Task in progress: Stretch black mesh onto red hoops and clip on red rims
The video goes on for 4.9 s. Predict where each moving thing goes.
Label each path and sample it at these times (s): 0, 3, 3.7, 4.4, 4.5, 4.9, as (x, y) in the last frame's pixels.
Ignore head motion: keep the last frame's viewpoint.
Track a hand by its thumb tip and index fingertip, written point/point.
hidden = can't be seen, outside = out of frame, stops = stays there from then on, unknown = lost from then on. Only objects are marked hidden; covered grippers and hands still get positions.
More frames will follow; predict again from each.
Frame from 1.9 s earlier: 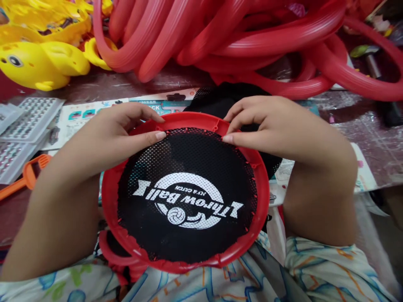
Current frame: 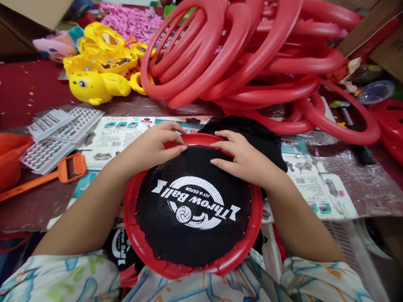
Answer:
red hoop with black Throw Ball mesh: (193, 205) (200, 186) (195, 230) hidden hidden hidden
left hand: (187, 146)/(184, 149) (147, 220)/(156, 200) outside/(106, 215) unknown

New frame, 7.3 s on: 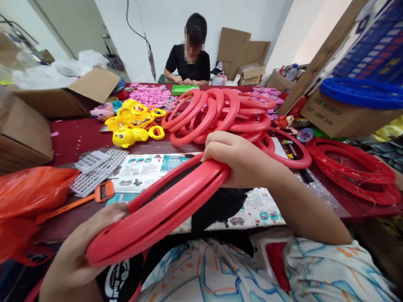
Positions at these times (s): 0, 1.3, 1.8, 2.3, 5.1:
red hoop with black Throw Ball mesh: (157, 204) (170, 170) (165, 166) (159, 165) (148, 174)
red plastic rim: (161, 211) (171, 177) (167, 173) (160, 171) (149, 179)
right hand: (206, 168)/(207, 166) (197, 173)/(196, 154) (179, 183)/(183, 164) (174, 184)/(172, 159) (169, 185)/(167, 169)

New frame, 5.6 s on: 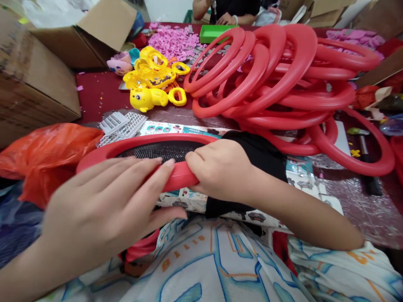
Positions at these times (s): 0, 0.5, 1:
red hoop with black Throw Ball mesh: (154, 159) (163, 160) (162, 156)
red plastic rim: (156, 165) (164, 168) (163, 164)
left hand: (177, 199)/(166, 167) (153, 185)/(141, 168) (165, 186)/(147, 159)
right hand: (185, 171)/(193, 166) (201, 167)/(204, 155) (192, 177)/(181, 151)

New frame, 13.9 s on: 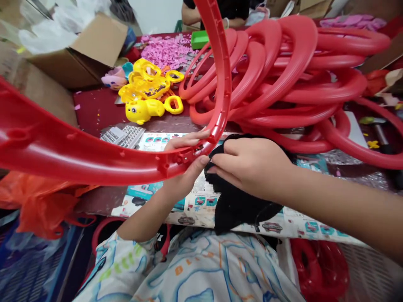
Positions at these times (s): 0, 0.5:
red hoop with pegs: (107, 71) (141, 65)
right hand: (212, 163)/(221, 165) (219, 140)/(221, 143)

